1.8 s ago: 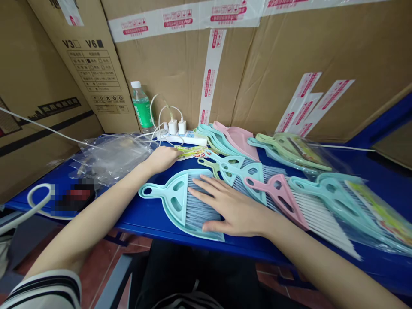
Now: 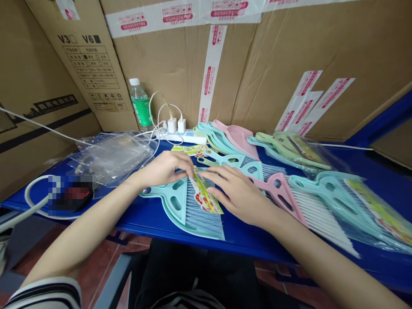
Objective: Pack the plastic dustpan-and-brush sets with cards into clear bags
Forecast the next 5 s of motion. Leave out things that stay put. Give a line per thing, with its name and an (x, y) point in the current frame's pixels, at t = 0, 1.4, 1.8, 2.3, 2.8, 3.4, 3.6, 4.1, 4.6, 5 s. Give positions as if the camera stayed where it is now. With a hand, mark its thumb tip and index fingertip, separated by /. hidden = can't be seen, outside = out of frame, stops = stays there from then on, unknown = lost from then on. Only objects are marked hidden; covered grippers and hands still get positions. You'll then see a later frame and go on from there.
light teal dustpan-and-brush set: (186, 201) (186, 201) (186, 201) (186, 201) (186, 201) (186, 201) (186, 201) (184, 200) (183, 200) (182, 193)
yellow printed label card: (204, 192) (205, 208) (205, 205) (204, 205) (204, 203) (204, 202) (203, 202) (202, 202) (200, 204) (199, 196)
left hand: (192, 172)/(192, 182) (190, 180)/(196, 184) (183, 171)/(187, 172) (183, 171)/(188, 174) (184, 171)/(190, 174) (186, 171)/(189, 174) (186, 170)/(190, 174) (186, 171)/(190, 175) (185, 170)/(190, 173) (182, 167)/(185, 169)
right hand: (207, 187)/(195, 177) (198, 223)/(194, 183) (198, 234)/(193, 182) (198, 234)/(192, 182) (198, 230)/(193, 182) (201, 206)/(194, 181) (214, 184)/(203, 176) (223, 176)/(215, 174) (221, 175)/(214, 165) (242, 161)/(232, 157)

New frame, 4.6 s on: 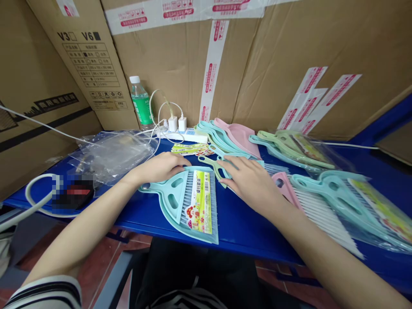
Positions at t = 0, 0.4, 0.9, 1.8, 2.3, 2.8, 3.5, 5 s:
left hand: (186, 169)/(191, 172) (182, 166)/(185, 168) (184, 167)/(188, 170) (185, 169)/(190, 171) (166, 153)/(168, 156) (155, 154)/(154, 148) (153, 153)/(155, 146) (153, 159)/(155, 167)
right hand: (222, 173)/(214, 164) (243, 160)/(233, 156) (247, 163)/(238, 167) (242, 166)/(233, 169) (234, 169)/(236, 180) (230, 172)/(229, 178) (223, 180)/(221, 179) (209, 197)/(215, 195)

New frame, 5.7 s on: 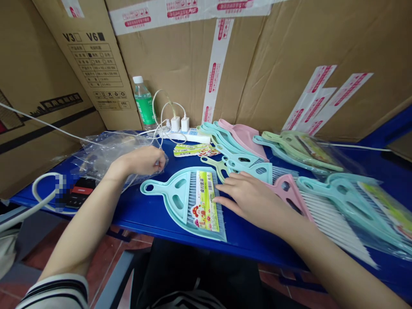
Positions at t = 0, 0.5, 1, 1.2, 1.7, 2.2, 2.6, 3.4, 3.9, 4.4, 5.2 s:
light teal dustpan-and-brush set: (189, 199) (189, 199) (189, 199) (189, 199) (189, 199) (189, 199) (189, 199) (188, 199) (186, 198) (189, 194) (194, 184)
yellow printed label card: (206, 202) (206, 202) (206, 202) (206, 202) (206, 202) (206, 202) (206, 202) (203, 202) (199, 201) (203, 198) (208, 183)
clear plastic bag: (126, 157) (124, 157) (125, 159) (129, 162) (133, 168) (130, 170) (135, 172) (133, 173) (135, 169) (136, 169) (139, 168)
left hand: (153, 167)/(156, 175) (148, 173)/(152, 183) (132, 184)/(135, 198) (125, 190)/(135, 200) (140, 191)/(141, 191) (144, 193)/(149, 193) (154, 195)/(164, 199) (160, 196)/(164, 178) (159, 194)/(164, 185) (164, 191)/(167, 183) (164, 170)/(169, 172)
right hand: (213, 198)/(218, 196) (214, 197)/(218, 196) (214, 199)/(217, 194) (214, 198)/(217, 194) (215, 197)/(217, 194) (214, 198)/(216, 194) (212, 198)/(208, 179) (211, 202)/(208, 181) (213, 195)/(205, 175) (207, 186)/(216, 159) (209, 183)/(201, 162)

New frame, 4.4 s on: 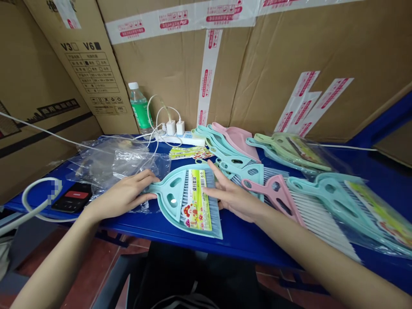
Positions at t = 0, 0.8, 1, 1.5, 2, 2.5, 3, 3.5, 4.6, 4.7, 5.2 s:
light teal dustpan-and-brush set: (183, 197) (188, 186) (188, 187) (187, 185) (186, 185) (186, 184) (186, 184) (185, 185) (183, 187) (183, 187) (175, 187)
yellow printed label card: (198, 200) (203, 186) (202, 186) (203, 184) (201, 184) (202, 184) (202, 183) (199, 185) (198, 188) (197, 187) (188, 188)
clear plastic bag: (131, 173) (134, 172) (131, 174) (130, 173) (128, 171) (124, 170) (129, 169) (150, 179) (163, 185) (164, 184) (166, 187)
left hand: (158, 194)/(161, 186) (158, 174)/(164, 176) (161, 177)/(167, 179) (158, 172)/(161, 172) (162, 197)/(165, 200) (153, 194)/(162, 189) (157, 199)/(167, 198) (177, 220)/(185, 221) (154, 177)/(150, 179) (153, 177)/(149, 180) (143, 171)/(141, 175)
right hand: (200, 188)/(210, 161) (202, 185)/(195, 165) (202, 185)/(195, 164) (203, 183)/(197, 162) (203, 182)/(197, 162) (202, 182)/(199, 162) (201, 181)/(200, 162) (200, 183)/(198, 163) (199, 186)/(195, 167) stops

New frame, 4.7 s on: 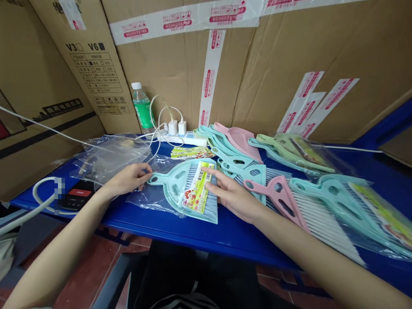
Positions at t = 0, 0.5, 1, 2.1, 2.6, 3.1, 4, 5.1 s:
light teal dustpan-and-brush set: (185, 186) (177, 186) (167, 184) (167, 188) stops
yellow printed label card: (199, 187) (190, 187) (179, 185) (177, 190) stops
clear plastic bag: (165, 184) (168, 186) (169, 187) (170, 192) stops
left hand: (155, 176)/(151, 179) (145, 170)/(143, 175) (134, 166)/(138, 169) (131, 167)/(138, 167) (132, 166)/(139, 167) (133, 167)/(139, 167) (132, 167)/(139, 166) (154, 174)/(158, 175)
right hand: (201, 184)/(196, 167) (203, 182)/(198, 169) (204, 185)/(198, 174) (201, 209)/(189, 215) (199, 221)/(183, 213) (196, 222)/(195, 233) (193, 210)/(184, 193) (195, 210)/(189, 186)

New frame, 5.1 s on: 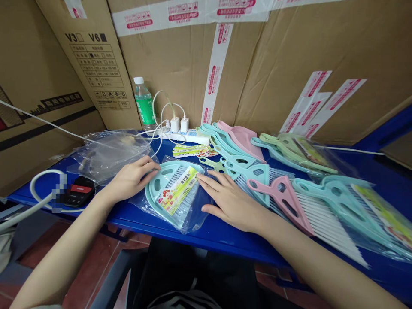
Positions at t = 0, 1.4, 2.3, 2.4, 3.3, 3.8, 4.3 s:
light teal dustpan-and-brush set: (170, 188) (181, 183) (185, 182) (188, 180) (190, 177) stops
yellow printed label card: (178, 190) (184, 192) (188, 192) (188, 190) stops
clear plastic bag: (172, 193) (182, 192) (185, 192) (187, 191) stops
left hand: (156, 172)/(160, 173) (169, 203)/(178, 188) (169, 208)/(183, 208) (170, 203)/(183, 204) (164, 197)/(175, 203) (167, 197)/(171, 204) (159, 195)/(162, 206)
right hand: (197, 209)/(191, 184) (212, 186)/(204, 193) (210, 197)/(209, 203) (210, 198)/(208, 204) (217, 200)/(206, 207) (217, 202)/(207, 210) (224, 207)/(209, 213)

